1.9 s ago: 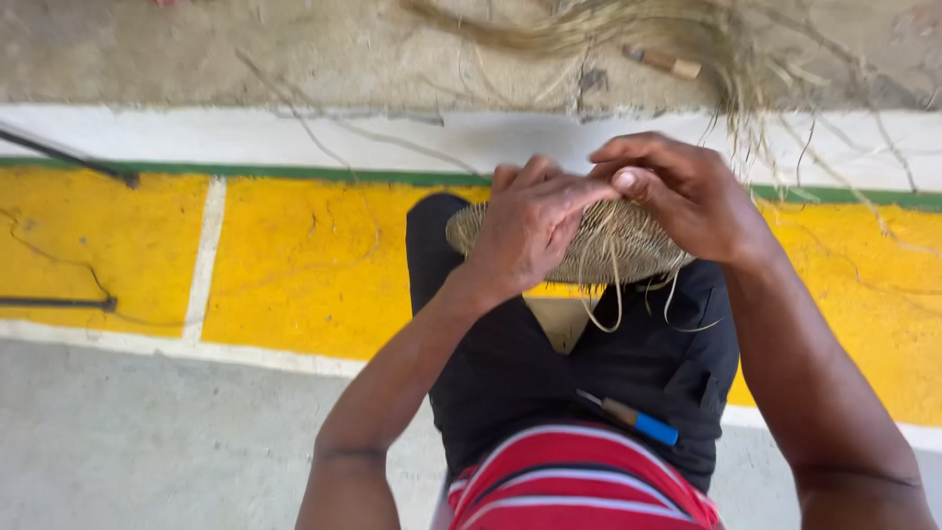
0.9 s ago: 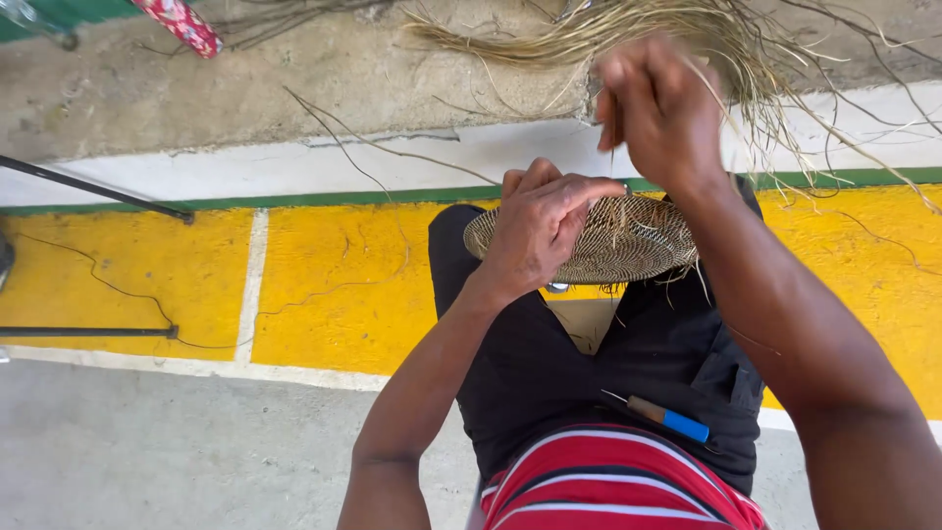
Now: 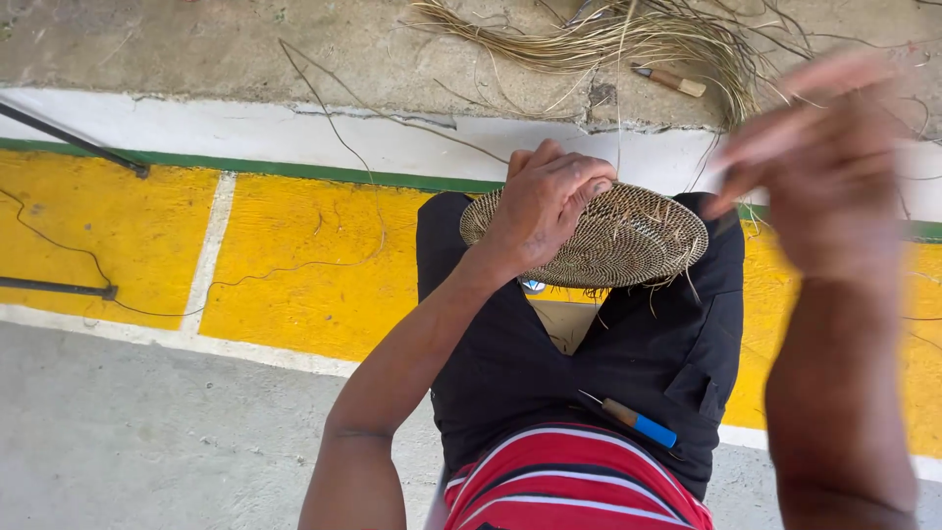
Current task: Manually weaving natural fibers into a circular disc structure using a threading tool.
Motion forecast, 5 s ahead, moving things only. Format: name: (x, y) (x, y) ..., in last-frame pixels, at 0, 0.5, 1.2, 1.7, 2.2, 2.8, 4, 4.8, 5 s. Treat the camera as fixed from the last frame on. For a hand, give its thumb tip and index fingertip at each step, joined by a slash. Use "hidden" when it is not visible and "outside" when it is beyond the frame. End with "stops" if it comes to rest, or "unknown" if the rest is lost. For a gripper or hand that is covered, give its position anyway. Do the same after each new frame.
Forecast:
thin pale weaving fiber strand: (621, 74) (625, 228) (628, 122) (630, 154) (723, 330) (688, 220) (682, 213) (636, 156) (627, 146)
left hand: (605, 188)/(613, 178) (611, 177)/(599, 187) (585, 200)/(606, 180) (586, 198)/(613, 163) (584, 225)/(620, 192) (590, 205)/(614, 184) (594, 211)/(617, 190) (582, 198)/(601, 181) (574, 196)/(601, 177)
right hand: (786, 141)/(780, 92) (654, 276)/(640, 260) (625, 207)/(636, 204) (604, 203)/(610, 192) (612, 204)/(597, 200) (625, 171)/(626, 157) (618, 176)/(610, 169) unknown

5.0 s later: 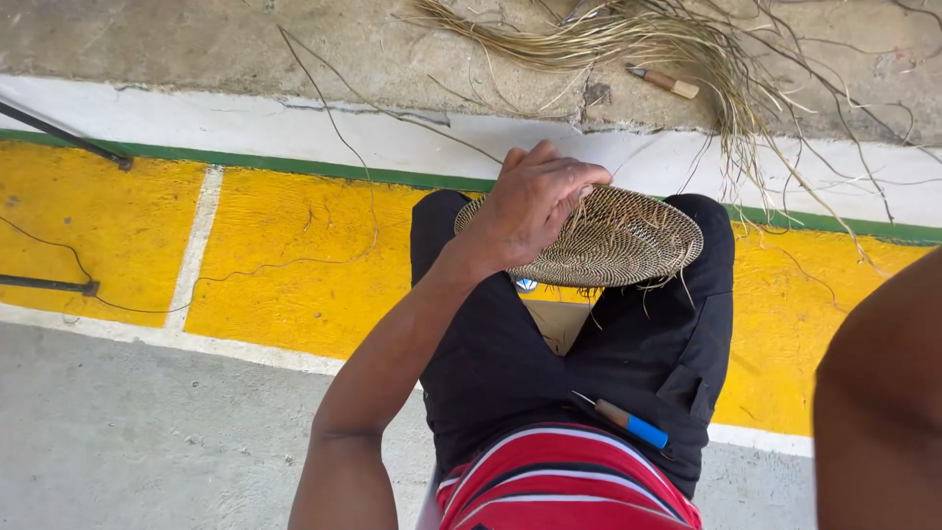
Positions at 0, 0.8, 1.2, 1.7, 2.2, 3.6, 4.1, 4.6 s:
round woven fiber disc: (578, 234) (576, 235) (573, 238) (582, 243) (587, 245) (595, 250) (601, 252) (597, 277)
thin pale weaving fiber strand: (636, 153) (623, 144) (628, 160) (696, 374) (640, 344) hidden (633, 150) (689, 204)
left hand: (578, 200)/(606, 183) (586, 195)/(608, 178) (586, 195)/(610, 174) (583, 211)/(616, 191) (589, 218)/(617, 200) (593, 228)/(613, 207) (560, 234)/(555, 217) (593, 278)/(586, 262)
right hand: (777, 20)/(806, 13) (639, 195)/(656, 186) (608, 200)/(616, 194) (632, 213)/(625, 200) (618, 168)/(613, 169) unknown

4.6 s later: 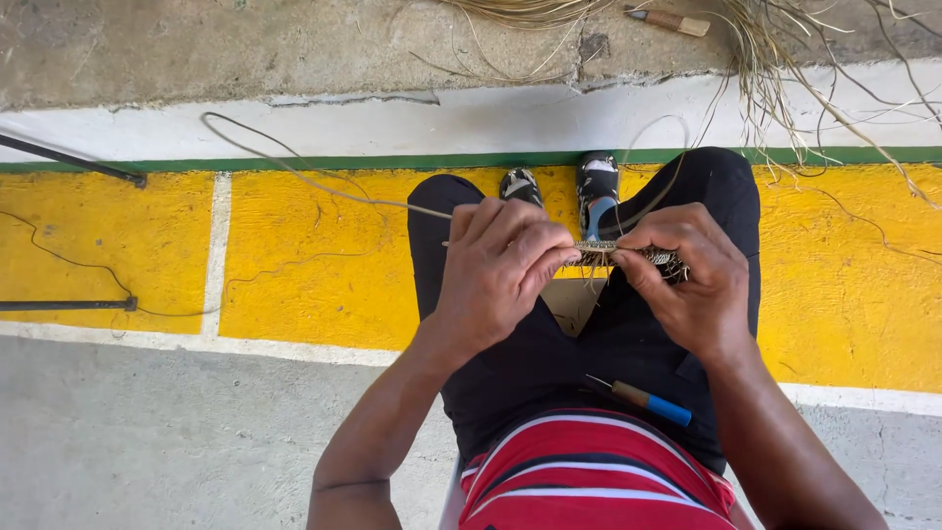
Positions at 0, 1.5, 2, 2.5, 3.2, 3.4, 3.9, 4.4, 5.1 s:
round woven fiber disc: (580, 255) (581, 251) (560, 233) (567, 220) (565, 208) stops
thin pale weaving fiber strand: (677, 162) (710, 127) (680, 101) (626, 120) (679, 249) (664, 103) (697, 115) (628, 111) (701, 165)
left hand: (575, 257)/(564, 242) (576, 253)/(564, 237) (578, 197)/(569, 186) (607, 161)/(611, 153) (586, 156)/(597, 143) (584, 146)/(619, 123) (589, 139)/(618, 119) stops
right hand: (612, 259)/(631, 242) (636, 259)/(648, 241) (634, 228)/(629, 207) (650, 173)/(672, 128) (683, 57)/(693, 63) outside (673, 145)/(734, 106) (630, 150)/(649, 144) (614, 147)/(628, 143)

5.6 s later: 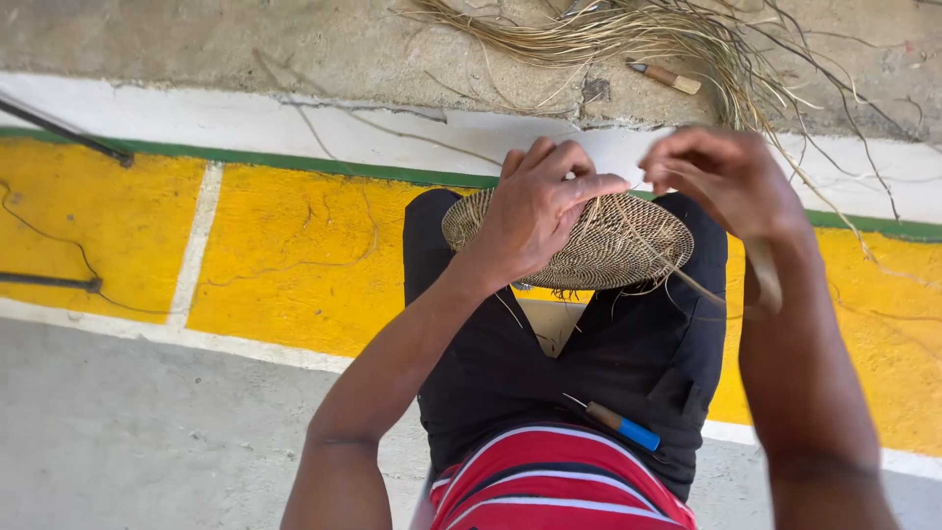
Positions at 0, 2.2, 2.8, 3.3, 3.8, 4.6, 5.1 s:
thin pale weaving fiber strand: (721, 303) (641, 147) (643, 116) (679, 236) (671, 356) (633, 283) (626, 256)
left hand: (589, 200)/(629, 184) (588, 189)/(615, 175) (587, 194)/(613, 177) (593, 194)/(614, 174) (585, 220)/(620, 203) (589, 220)/(616, 206) (600, 220)/(624, 209)
right hand: (650, 188)/(643, 181) (729, 64)/(779, 17) (634, 207)/(647, 207) (613, 204)/(621, 196) (635, 192)/(633, 178) (613, 163)/(597, 157) (622, 72)/(616, 102)

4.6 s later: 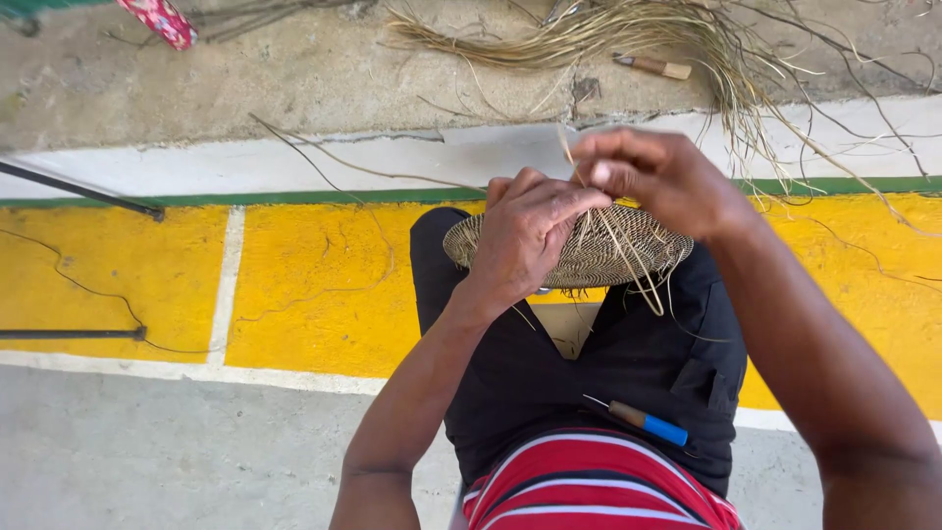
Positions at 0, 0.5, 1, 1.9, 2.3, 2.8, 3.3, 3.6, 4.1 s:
round woven fiber disc: (570, 244) (575, 243) (579, 244) (567, 236) (566, 239) (566, 240) (568, 258) (578, 273) (578, 279)
thin pale weaving fiber strand: (636, 272) (624, 246) (597, 139) (611, 104) (657, 55) (740, 163) (625, 168) (689, 397) (639, 353)
left hand: (582, 215)/(606, 198) (592, 214)/(614, 201) (591, 213)/(613, 201) (576, 193)/(591, 178) (578, 197)/(593, 177) (576, 201)/(592, 180) (582, 224)/(597, 200) (575, 269)/(609, 239) (581, 284)/(609, 254)
right hand: (600, 154)/(585, 149) (596, 62)/(595, 93) (587, 8)/(591, 16) (621, 208)/(639, 207) (605, 205)/(613, 197) (599, 205)/(606, 198) (606, 233)/(612, 219) (615, 233)/(595, 217) (617, 160)/(610, 157)

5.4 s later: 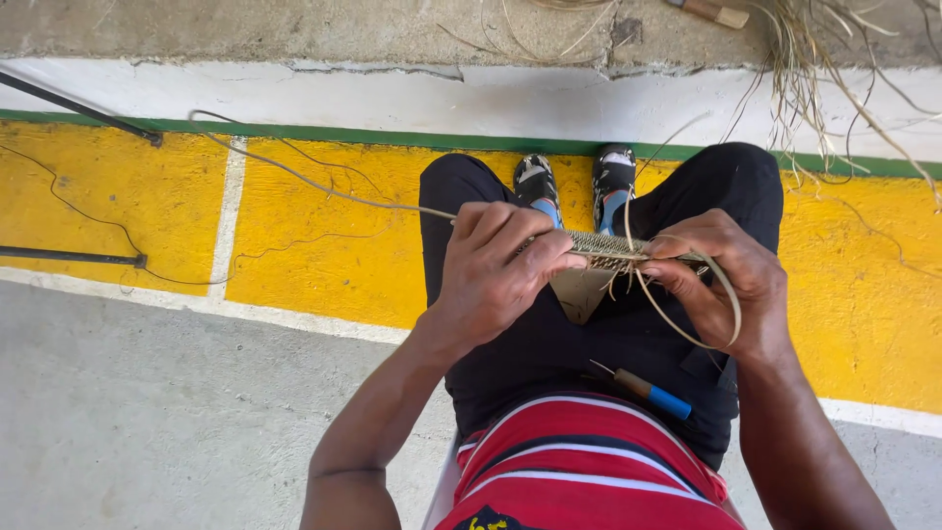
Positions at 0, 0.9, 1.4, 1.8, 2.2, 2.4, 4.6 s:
round woven fiber disc: (584, 249) (566, 252) (576, 252) (586, 240) (588, 231) (590, 229) (574, 197)
thin pale weaving fiber strand: (692, 339) (703, 348) (681, 354) (717, 295) (733, 243) (729, 242) hidden
left hand: (580, 269)/(567, 242) (574, 276)/(515, 280) (579, 293)/(547, 263) (611, 234)/(604, 214) (635, 224)/(594, 217) (631, 222)/(590, 218) (603, 156)/(626, 141)
right hand: (642, 274)/(657, 252) (645, 288)/(633, 267) (647, 292)/(676, 258) (646, 245)/(666, 221) (637, 230)/(654, 219) (636, 223)/(655, 213) unknown

